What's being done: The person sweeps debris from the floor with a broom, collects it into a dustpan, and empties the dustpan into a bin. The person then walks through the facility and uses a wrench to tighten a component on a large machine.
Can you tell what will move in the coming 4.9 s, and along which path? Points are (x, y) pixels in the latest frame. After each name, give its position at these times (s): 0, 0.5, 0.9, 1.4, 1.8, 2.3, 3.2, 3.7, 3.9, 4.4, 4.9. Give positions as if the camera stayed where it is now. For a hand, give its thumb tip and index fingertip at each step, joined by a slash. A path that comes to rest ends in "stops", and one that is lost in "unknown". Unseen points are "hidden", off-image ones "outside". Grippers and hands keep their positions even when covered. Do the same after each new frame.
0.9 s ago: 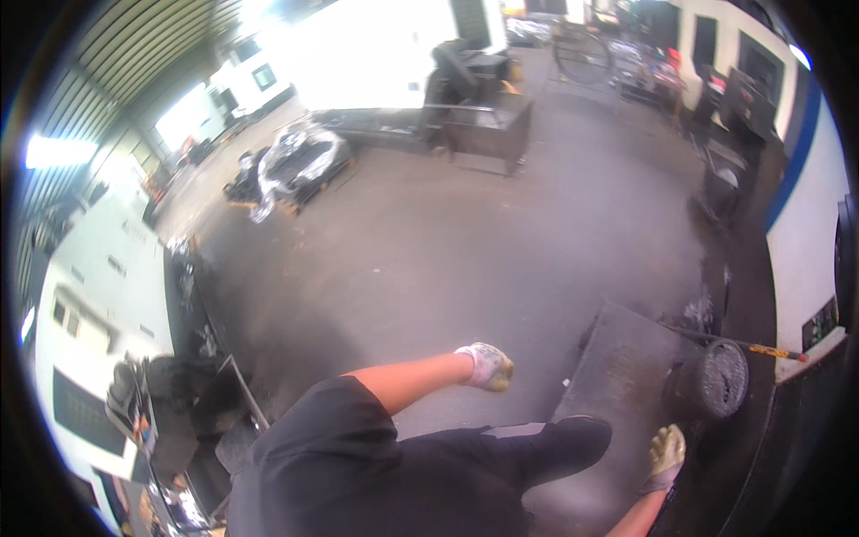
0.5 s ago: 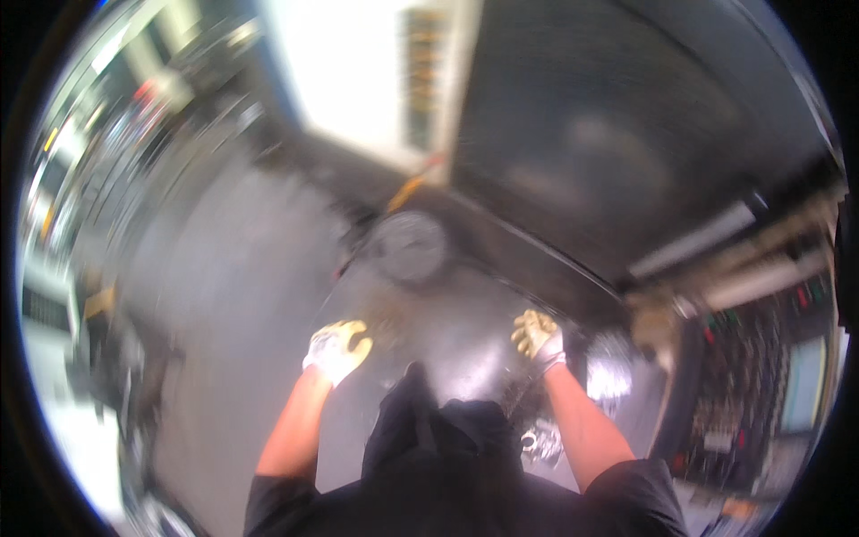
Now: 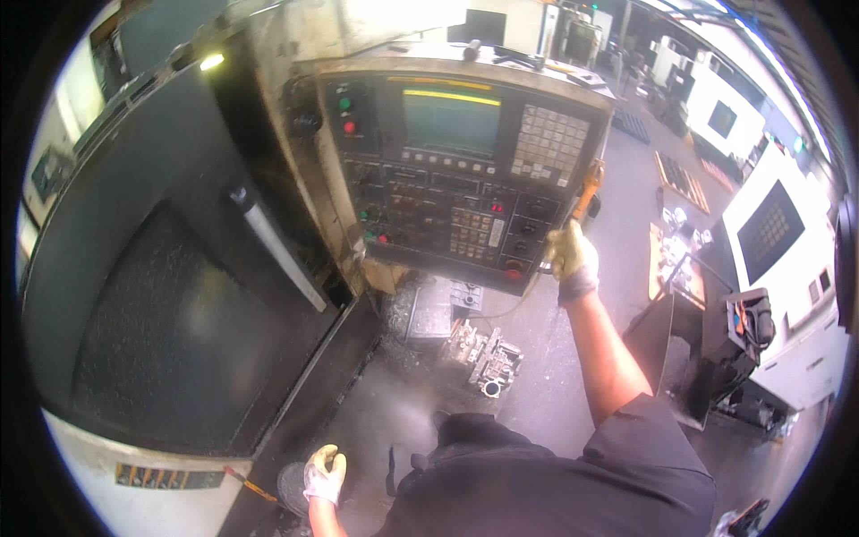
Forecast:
dark sliding machine door with handle: (168, 302) (168, 302) (168, 302) (163, 314) (159, 325) (153, 340) (127, 395) stops
long steel wrench: hidden hidden hidden hidden hidden hidden hidden (372, 299) (321, 334) (220, 326) (192, 327)
left hand: (339, 459)/(333, 451) (333, 407)/(330, 400) (285, 304)/(276, 289) (276, 222)/(283, 226) (274, 238)/(275, 248) (202, 331)/(203, 342) (254, 489)/(258, 494) (258, 355)/(256, 350) (274, 332)/(276, 311) (212, 310)/(219, 317) (243, 431)/(252, 439)
right hand: (574, 222)/(554, 237) (561, 189)/(539, 205) (469, 351)/(474, 355) (451, 534)/(444, 536) (435, 494)/(441, 496) (455, 426)/(457, 435) (373, 255)/(367, 261) (374, 303)/(373, 308) (323, 336)/(325, 339) (228, 335)/(232, 344) (190, 342)/(187, 353)

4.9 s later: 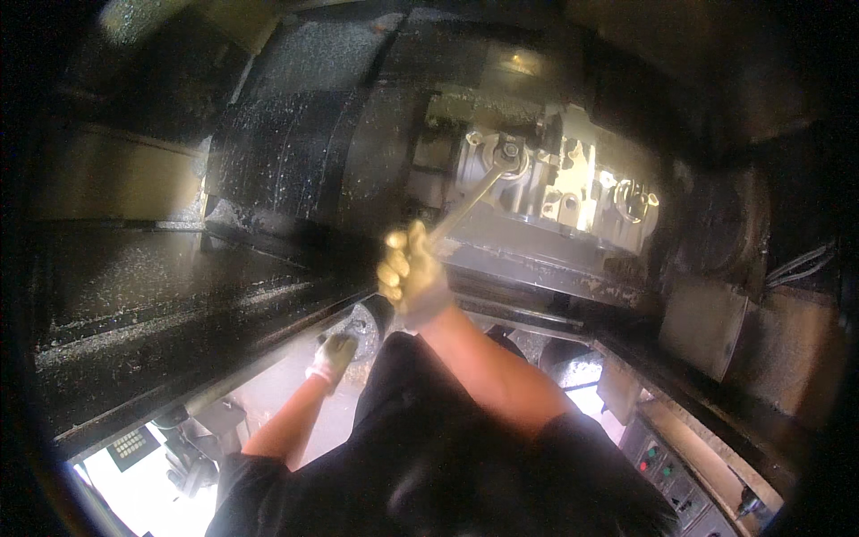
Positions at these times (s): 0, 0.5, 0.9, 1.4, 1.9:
long steel wrench: (456, 215) (489, 233) (583, 242) (593, 238) (563, 176)
left hand: (356, 340)/(355, 338) (351, 400)/(348, 396) (375, 370)/(370, 365) (327, 366)/(327, 364) (314, 405)/(312, 403)
right hand: (425, 228)/(401, 245) (471, 254)/(484, 288) (604, 292)/(592, 315) (566, 246)/(547, 280) (567, 159)/(539, 174)

